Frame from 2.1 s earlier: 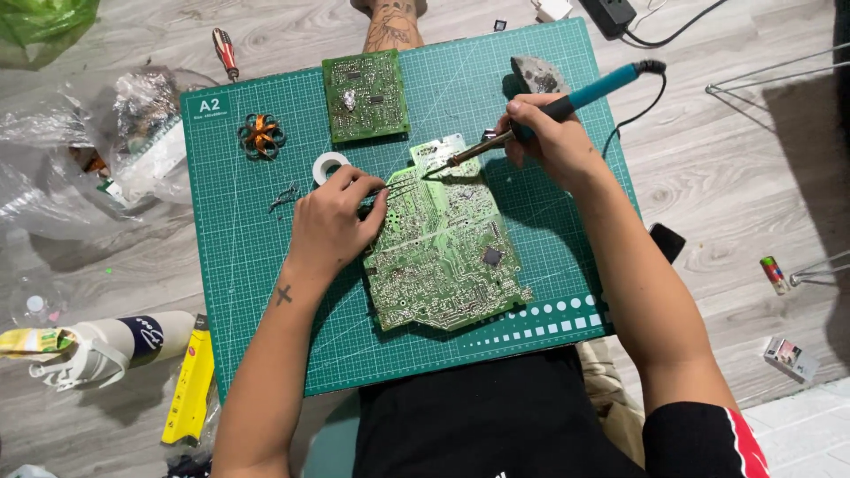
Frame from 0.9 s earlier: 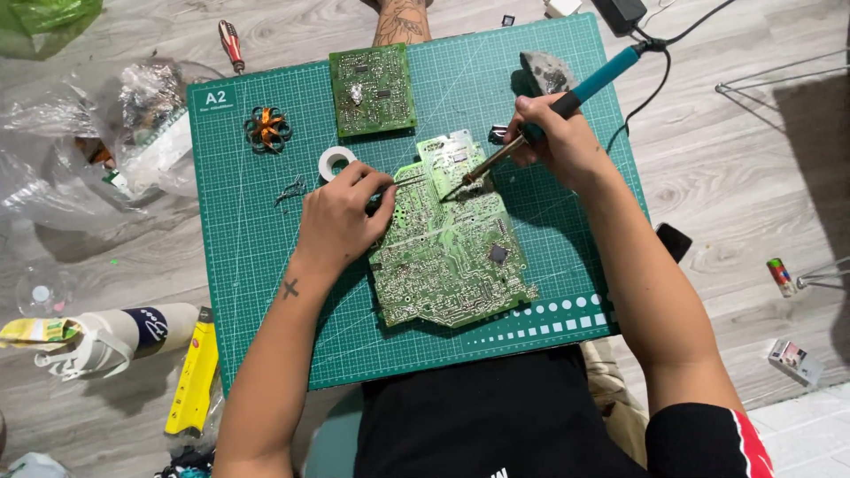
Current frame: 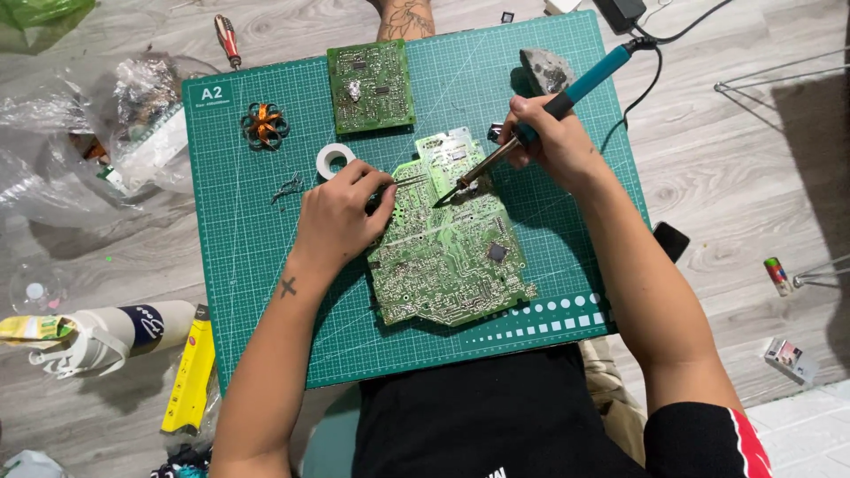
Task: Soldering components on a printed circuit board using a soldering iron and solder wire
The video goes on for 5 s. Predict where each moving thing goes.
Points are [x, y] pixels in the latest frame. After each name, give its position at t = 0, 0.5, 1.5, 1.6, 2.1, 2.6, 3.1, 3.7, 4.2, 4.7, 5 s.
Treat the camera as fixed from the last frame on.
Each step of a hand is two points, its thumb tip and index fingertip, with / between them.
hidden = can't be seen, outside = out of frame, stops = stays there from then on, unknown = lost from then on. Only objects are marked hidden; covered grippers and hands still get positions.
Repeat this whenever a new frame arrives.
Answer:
teal-handled soldering iron: [537, 123] [540, 121] [537, 124] [536, 124] [543, 120] [543, 117] [548, 113] stops
right hand: [515, 100]/[508, 139] [517, 95]/[510, 137] [512, 101]/[506, 143] [513, 102]/[507, 141] [518, 99]/[509, 138] [519, 97]/[513, 133] [527, 91]/[517, 124] [532, 87]/[523, 122] [528, 87]/[520, 122] [526, 91]/[519, 118] [531, 87]/[524, 109]

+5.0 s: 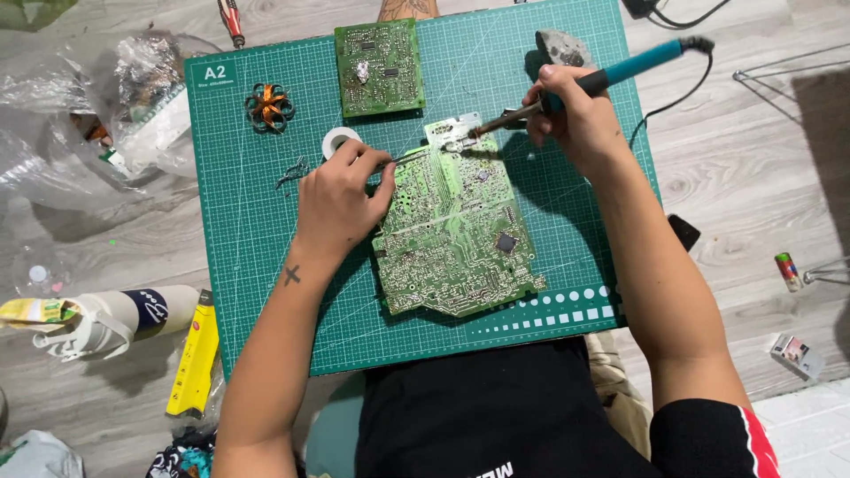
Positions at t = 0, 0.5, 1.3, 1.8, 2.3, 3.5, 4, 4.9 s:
metal tweezers: [394, 159] [394, 160] [392, 157] [392, 158] [389, 154] [387, 156] [364, 166] [368, 168]
left hand: [385, 166]/[384, 163] [386, 168]/[385, 164] [383, 162]/[380, 160] [383, 165]/[380, 160] [380, 161]/[377, 157] [379, 161]/[376, 159] [357, 168]/[351, 163] [362, 166]/[358, 165]
right hand: [547, 71]/[538, 94] [544, 67]/[532, 96] [548, 67]/[531, 100] [546, 66]/[534, 97] [546, 65]/[527, 100] stops

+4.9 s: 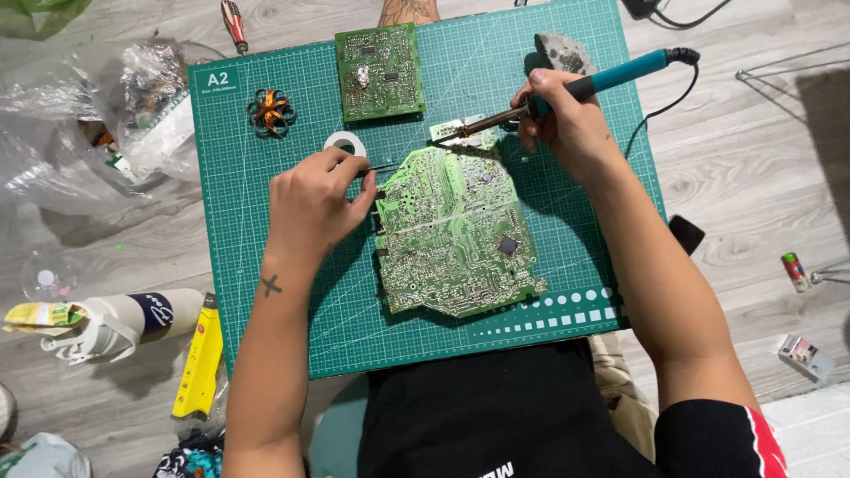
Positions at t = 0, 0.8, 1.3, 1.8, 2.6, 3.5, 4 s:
teal-handled soldering iron: [550, 100] [548, 103] [549, 104] [544, 106] [544, 104] [542, 107] [536, 110]
left hand: [362, 168]/[358, 167] [394, 164]/[384, 125] [401, 168]/[398, 154] [402, 168]/[397, 156] [400, 169]/[402, 158] [393, 166]/[388, 135] [384, 161]/[375, 142]
right hand: [533, 74]/[520, 105] [528, 81]/[515, 108] [529, 81]/[515, 108] [527, 82]/[511, 110] [525, 80]/[509, 110] [523, 82]/[507, 111] [521, 88]/[505, 113]

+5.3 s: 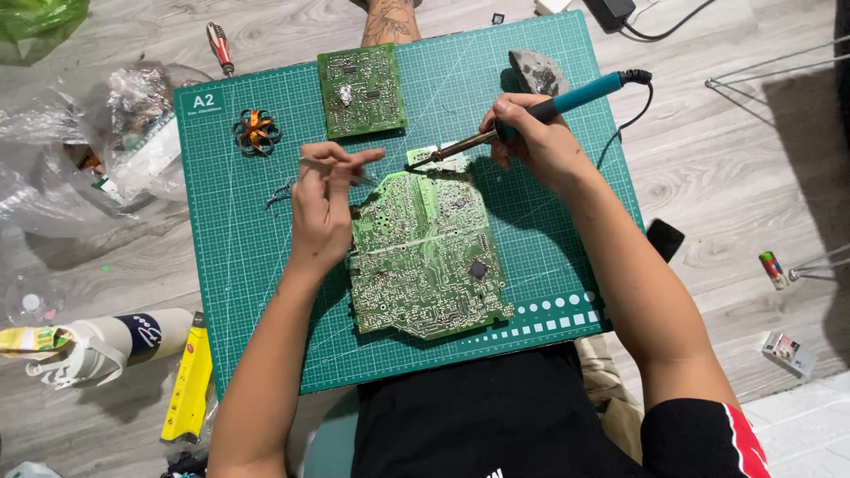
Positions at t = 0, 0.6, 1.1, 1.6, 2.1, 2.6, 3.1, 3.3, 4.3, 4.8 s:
metal tweezers: [332, 165] [342, 173] [378, 180] [371, 189] [371, 189] [371, 189] [371, 189] [371, 189] [369, 190] [365, 178]
white solder wire spool: [327, 166] [327, 166] [327, 166] [327, 166] [327, 166] [324, 161] [321, 156] [320, 148] stops
left hand: [345, 161]/[352, 160] [373, 167]/[367, 161] [370, 178]/[364, 164] unknown

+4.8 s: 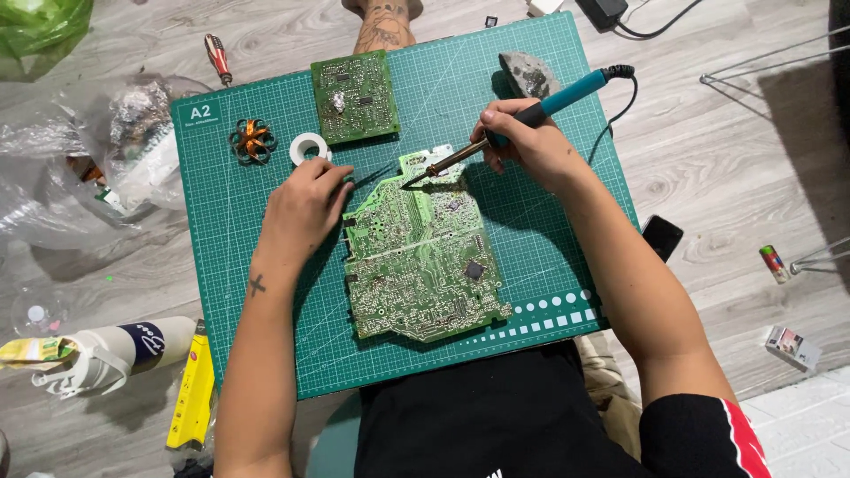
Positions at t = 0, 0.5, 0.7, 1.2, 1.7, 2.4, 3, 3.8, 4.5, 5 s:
metal tweezers: [357, 183] [335, 174] [346, 166] [353, 180] [360, 179] [357, 182] [366, 183] stops
left hand: [346, 185]/[349, 177] [336, 177]/[338, 171] [336, 182]/[339, 174] [341, 193]/[347, 184] [342, 183]/[352, 177] [355, 181]/[356, 177] [358, 183]/[360, 181] stops

